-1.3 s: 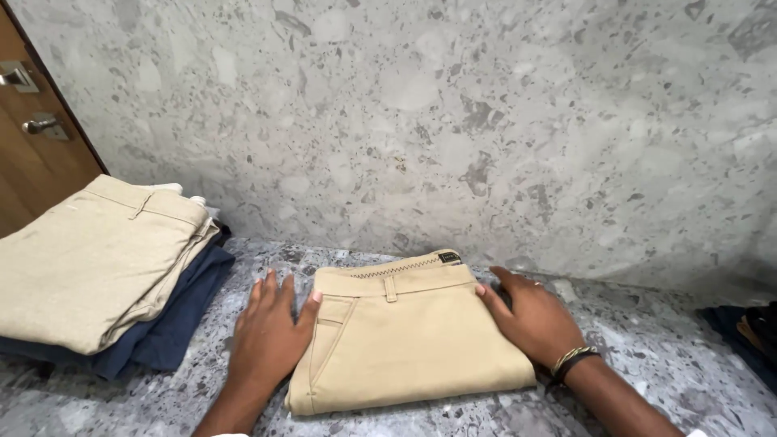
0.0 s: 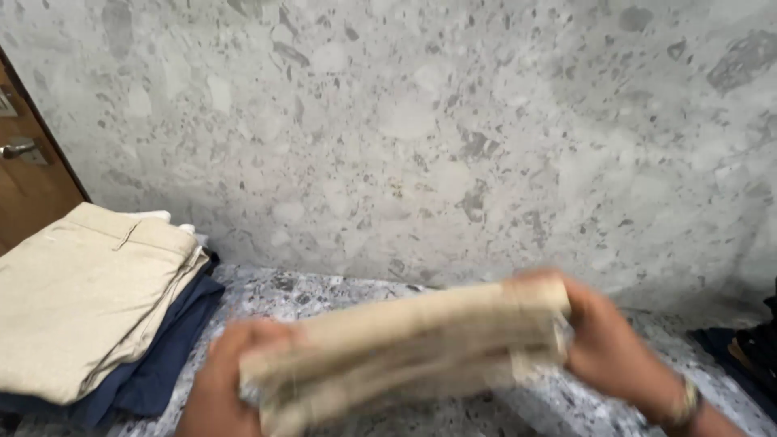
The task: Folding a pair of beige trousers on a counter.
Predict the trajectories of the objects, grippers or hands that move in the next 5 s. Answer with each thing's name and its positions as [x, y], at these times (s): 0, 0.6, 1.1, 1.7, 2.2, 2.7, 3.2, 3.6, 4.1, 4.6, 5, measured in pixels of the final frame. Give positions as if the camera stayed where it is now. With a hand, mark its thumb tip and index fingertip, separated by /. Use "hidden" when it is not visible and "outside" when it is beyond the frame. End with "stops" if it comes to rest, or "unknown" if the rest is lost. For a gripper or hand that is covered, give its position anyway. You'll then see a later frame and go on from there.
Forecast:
folded beige trousers: [407, 350] [412, 384] [413, 385] [408, 382] [409, 378] [409, 379] [404, 376] [413, 380] [401, 388] [406, 388] [403, 398]
left hand: [305, 381]/[290, 331] [403, 348]/[403, 304] [382, 376]/[359, 322] [366, 382]/[347, 323] [366, 381]/[349, 324] [366, 381]/[348, 324] [362, 380]/[347, 326] [390, 373]/[368, 320] [479, 399]/[450, 336] [359, 392]/[314, 323] [298, 395]/[266, 349]
right hand: [517, 347]/[507, 296] [440, 346]/[418, 307] [456, 328]/[464, 286] [503, 286]/[495, 270] [493, 313]/[474, 267] [497, 302]/[482, 280] [501, 296]/[488, 276] [499, 308]/[496, 299] [424, 355]/[415, 330] [464, 333]/[471, 287] [471, 344]/[462, 295]

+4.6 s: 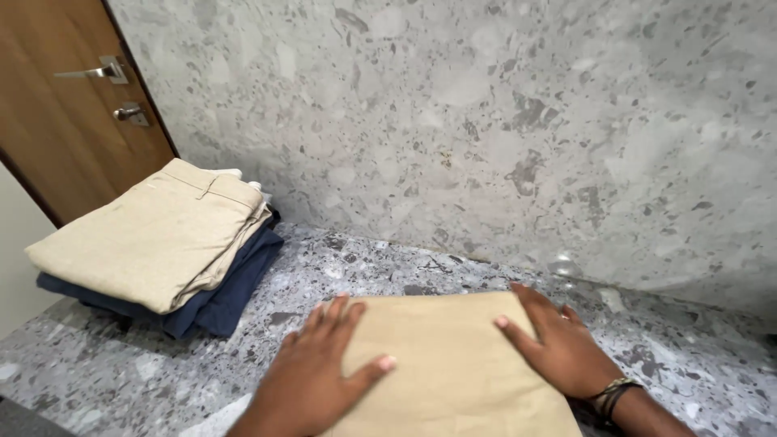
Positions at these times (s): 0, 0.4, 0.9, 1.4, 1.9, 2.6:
folded beige trousers: [437, 374] [433, 381] [439, 383] [446, 387] [439, 375] [441, 390]
left hand: [391, 366]/[356, 303] [338, 363]/[314, 321] [395, 400]/[369, 329] [418, 390]/[415, 343] [390, 289]/[379, 279] [362, 348]/[345, 327]
right hand: [498, 328]/[510, 286] [501, 336]/[497, 290] [503, 390]/[500, 325] [494, 398]/[504, 334] outside/[506, 364] [473, 338]/[475, 295]

